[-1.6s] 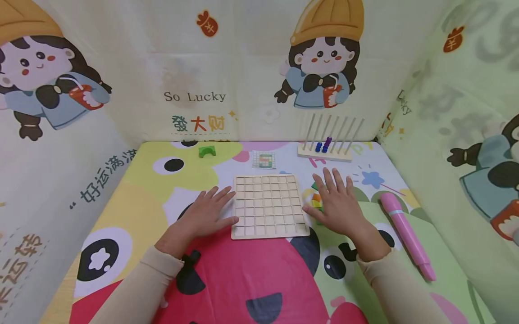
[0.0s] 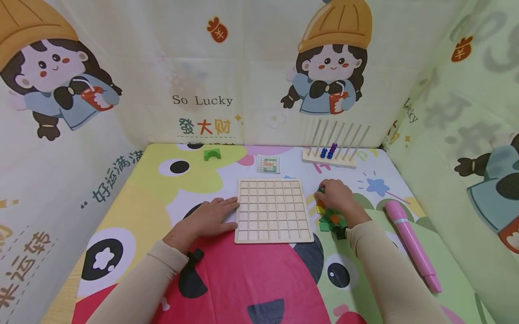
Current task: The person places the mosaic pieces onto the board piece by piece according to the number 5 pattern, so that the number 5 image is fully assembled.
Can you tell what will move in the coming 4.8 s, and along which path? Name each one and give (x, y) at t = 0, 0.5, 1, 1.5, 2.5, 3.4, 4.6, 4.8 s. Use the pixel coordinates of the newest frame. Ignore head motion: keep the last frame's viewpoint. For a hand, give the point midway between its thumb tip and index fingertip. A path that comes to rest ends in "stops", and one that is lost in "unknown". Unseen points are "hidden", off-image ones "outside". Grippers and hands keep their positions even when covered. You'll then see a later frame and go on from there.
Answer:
green quarter-circle mosaic tile: (320, 190) (318, 189) (315, 189) (296, 183) (264, 190) stops
right hand: (319, 193) (321, 193) (317, 190) (296, 184) (264, 189) (260, 190) (290, 195) (301, 196)

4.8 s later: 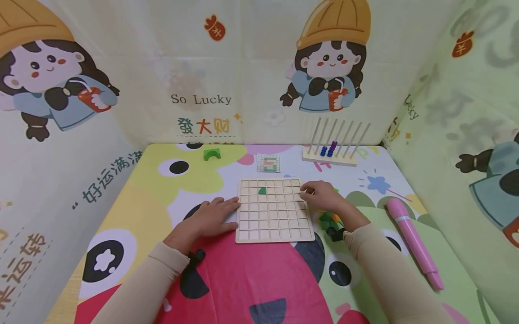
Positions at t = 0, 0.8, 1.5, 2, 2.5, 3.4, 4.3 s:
orange square mosaic tile: hidden (321, 202) (320, 201) (320, 200) (313, 195) (284, 191) (261, 195)
right hand: (301, 194) (322, 203) (323, 203) (322, 202) (315, 195) (285, 192) (262, 195)

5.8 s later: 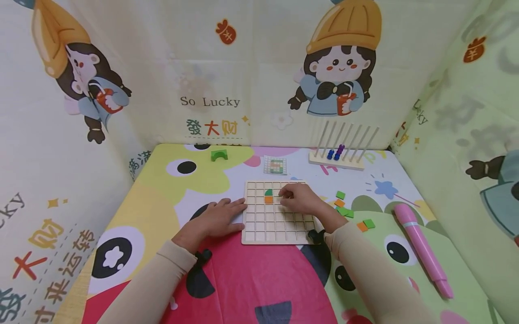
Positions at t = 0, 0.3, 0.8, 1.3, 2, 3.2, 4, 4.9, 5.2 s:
orange square mosaic tile: (339, 202) (339, 202) hidden hidden hidden (334, 201) (306, 197) (269, 204) (267, 207)
right hand: (280, 200) (293, 201) (316, 202) (334, 203) (341, 205) (335, 202) (307, 197) (271, 207) (269, 207)

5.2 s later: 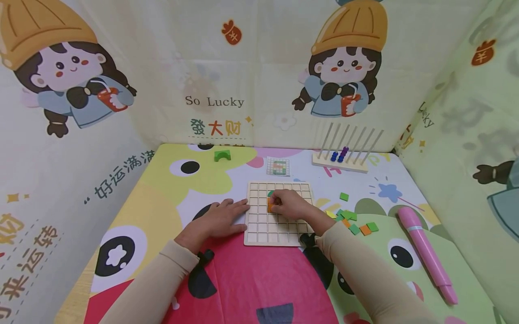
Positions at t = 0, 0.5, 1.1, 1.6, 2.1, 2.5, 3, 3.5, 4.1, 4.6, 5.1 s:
orange square mosaic tile: (345, 223) (345, 223) (345, 223) hidden hidden hidden (346, 223) (346, 221) (344, 218) (336, 212) (318, 209)
right hand: (272, 208) (271, 209) (272, 210) (291, 208) (323, 208) (341, 218) (346, 227) (347, 226) (345, 220) (337, 214) (319, 210)

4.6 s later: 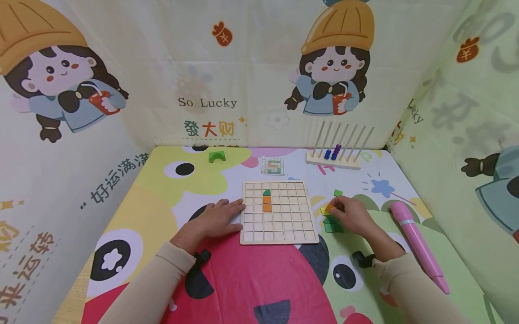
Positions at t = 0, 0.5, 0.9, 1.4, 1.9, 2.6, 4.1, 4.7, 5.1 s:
orange square mosaic tile: (330, 209) (312, 206) (298, 205) (283, 205) (277, 206) stops
right hand: (331, 210) (313, 207) (298, 206) (283, 206) (277, 207) (275, 208) (328, 210) (355, 218) (362, 227)

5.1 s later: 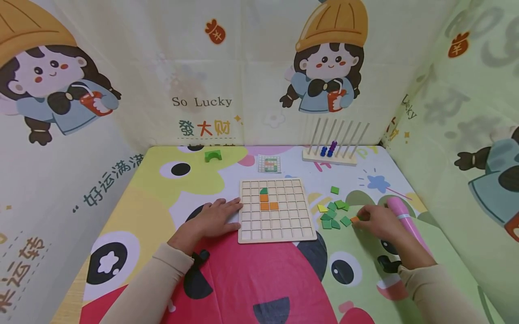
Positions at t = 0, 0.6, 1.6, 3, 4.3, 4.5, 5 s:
orange square mosaic tile: (355, 221) (357, 221) (333, 207) (285, 203) stops
right hand: (358, 223) (359, 224) (333, 208) (285, 205) (285, 205) (292, 203) (321, 200)

